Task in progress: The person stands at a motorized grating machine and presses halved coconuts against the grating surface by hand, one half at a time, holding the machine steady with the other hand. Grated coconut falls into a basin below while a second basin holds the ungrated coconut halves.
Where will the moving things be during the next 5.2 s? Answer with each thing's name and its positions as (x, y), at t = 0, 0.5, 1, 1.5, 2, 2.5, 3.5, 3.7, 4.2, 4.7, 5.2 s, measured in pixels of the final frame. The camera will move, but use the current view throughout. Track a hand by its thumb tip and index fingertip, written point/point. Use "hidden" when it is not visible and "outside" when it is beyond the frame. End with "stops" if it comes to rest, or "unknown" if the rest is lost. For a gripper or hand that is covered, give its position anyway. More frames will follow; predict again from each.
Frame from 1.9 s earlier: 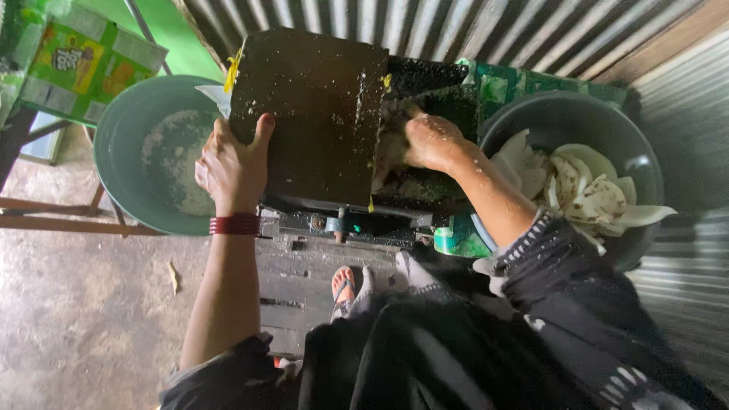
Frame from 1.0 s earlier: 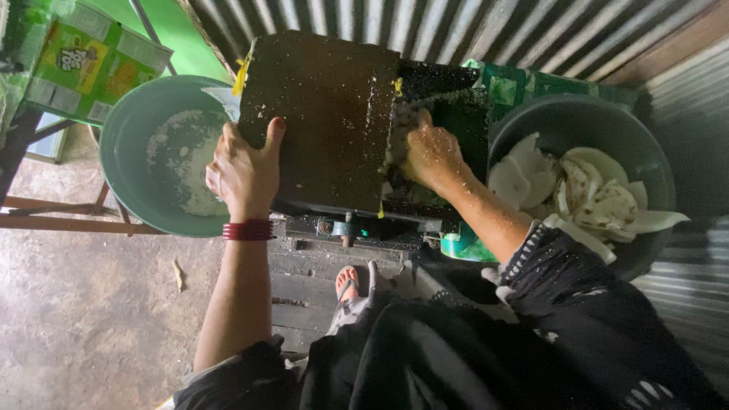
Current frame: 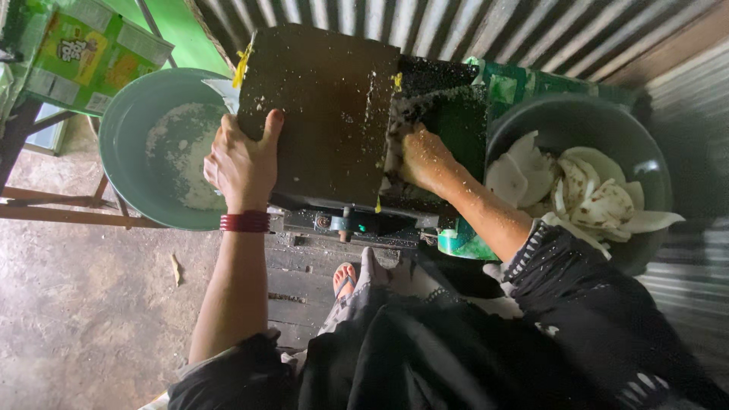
right hand: (408, 165)/(412, 151) (401, 165)/(398, 155) (436, 158)/(435, 148) (432, 157)/(434, 157) (407, 172)/(406, 155) (414, 165)/(416, 156) (400, 161)/(408, 155) (396, 164)/(409, 154) (417, 159)/(418, 158) (406, 162)/(405, 161) (401, 147)/(399, 147)

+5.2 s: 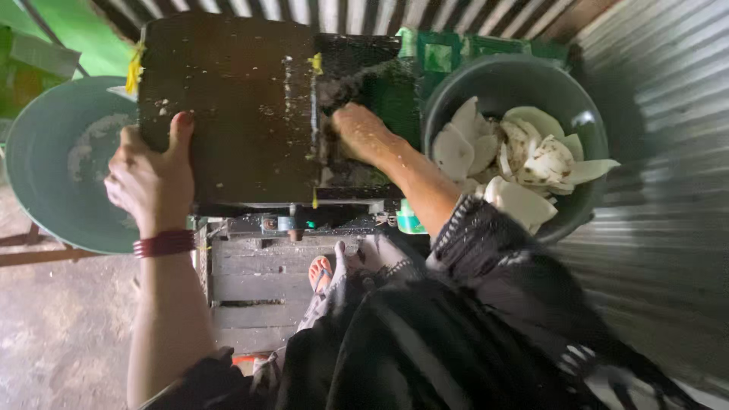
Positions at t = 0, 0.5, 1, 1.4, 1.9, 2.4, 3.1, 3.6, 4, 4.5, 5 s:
smooth white coconut piece: (453, 153) (451, 162) (490, 100) (348, 126) (341, 130) (337, 131) (340, 131) (336, 131) (338, 134) stops
left hand: (186, 120)/(144, 141) (186, 123)/(150, 157) (192, 114)/(154, 139) (192, 114)/(156, 143) (193, 114)/(151, 141) (194, 115)/(152, 140) (194, 116)/(154, 141) (191, 115)/(147, 134) (189, 117)/(150, 141) (195, 118)/(159, 149) (194, 119)/(159, 145)
right hand: (344, 132)/(342, 132) (439, 154)/(457, 112) (488, 96)/(500, 70) (360, 150)/(347, 101) (361, 140)/(337, 99) (354, 140)/(333, 100) (364, 142)/(359, 123) (360, 140)/(358, 124) (361, 136)/(353, 125) (358, 144)/(356, 136) (362, 147)/(365, 138)

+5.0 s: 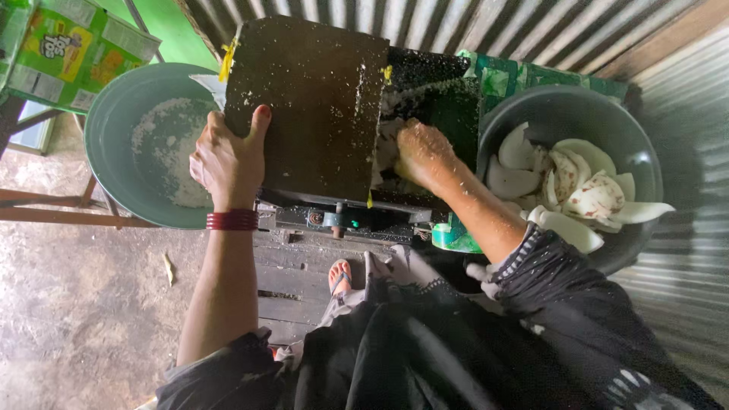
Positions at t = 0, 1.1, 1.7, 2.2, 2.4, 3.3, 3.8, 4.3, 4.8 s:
left hand: (266, 111)/(230, 131) (268, 110)/(229, 133) (268, 112)/(231, 134) (268, 110)/(229, 131) (270, 113)/(240, 130) (253, 66)/(250, 78) (272, 105)/(238, 124) (269, 110)/(231, 132) (285, 100)/(249, 124)
right hand: (409, 158)/(413, 149) (421, 156)/(420, 151) (420, 147)/(416, 142) (408, 148)/(403, 147) (415, 147)/(415, 144) (351, 95)/(359, 104) (420, 120)/(427, 127) (402, 149)/(401, 136) (420, 137)/(428, 127)

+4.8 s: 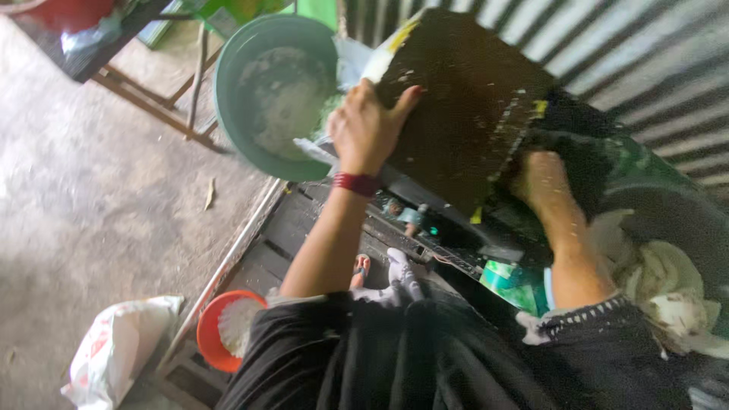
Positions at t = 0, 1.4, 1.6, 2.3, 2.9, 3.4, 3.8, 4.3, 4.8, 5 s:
brown-flecked coconut piece: (599, 258) (599, 258) (599, 258) (573, 258) (659, 203) (556, 192) (513, 159) (521, 175) (498, 178) (492, 180)
left hand: (422, 90)/(374, 98) (389, 90)/(349, 84) (368, 91)/(329, 89) (373, 90)/(332, 76) (400, 86)/(354, 80) (398, 87)/(353, 81) stops
right hand: (513, 178)/(525, 171) (479, 167)/(483, 165) (506, 153)/(506, 150) (560, 236)/(576, 231) (672, 206)/(709, 177) (547, 168)/(563, 145) (527, 170)/(526, 145) (526, 199)/(530, 193) (500, 194)/(507, 188) (497, 192)/(504, 187)

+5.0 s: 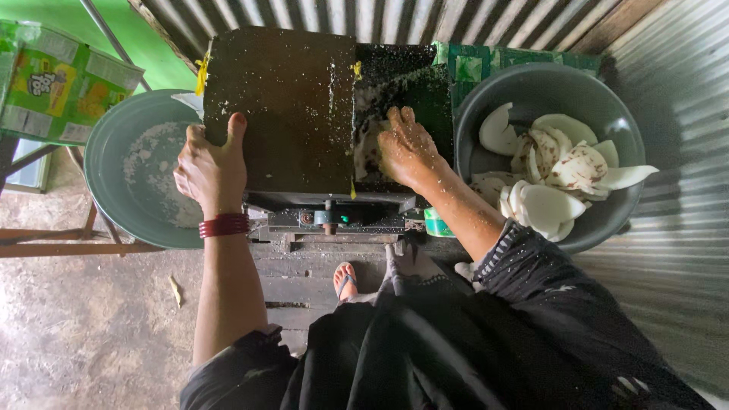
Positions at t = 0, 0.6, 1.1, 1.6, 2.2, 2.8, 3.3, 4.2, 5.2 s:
right hand: (391, 152)/(393, 145) (393, 145)/(400, 131) (381, 154)/(381, 140) (392, 156)/(391, 140) (383, 158)/(384, 155) (394, 152)/(394, 146) (406, 143)/(398, 136) (392, 150)/(381, 134) (396, 147)/(398, 145)

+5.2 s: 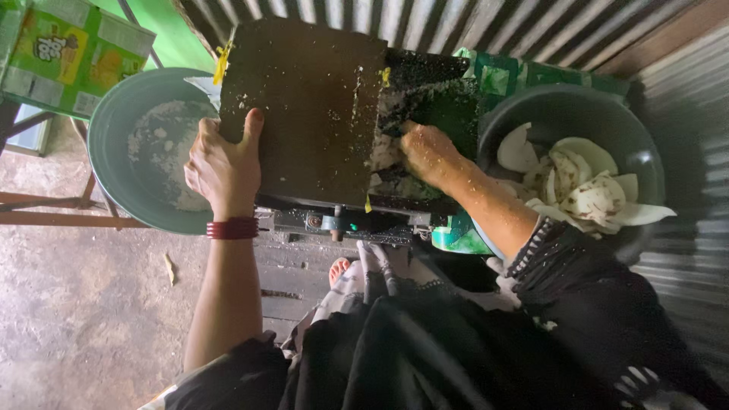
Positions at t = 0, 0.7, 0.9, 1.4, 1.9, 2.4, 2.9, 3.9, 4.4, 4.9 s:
brown-speckled coconut chunk: (513, 190) (513, 190) (513, 190) (513, 190) (513, 190) (509, 174) (565, 113) (394, 126) stops
right hand: (412, 154)/(414, 152) (408, 155)/(411, 155) (406, 156)/(409, 155) (404, 159)/(403, 158) (384, 155)/(387, 150) (498, 136)/(503, 135) (604, 122)/(587, 86) (408, 143)/(399, 109) (403, 143)/(402, 121) (412, 144)/(411, 138)

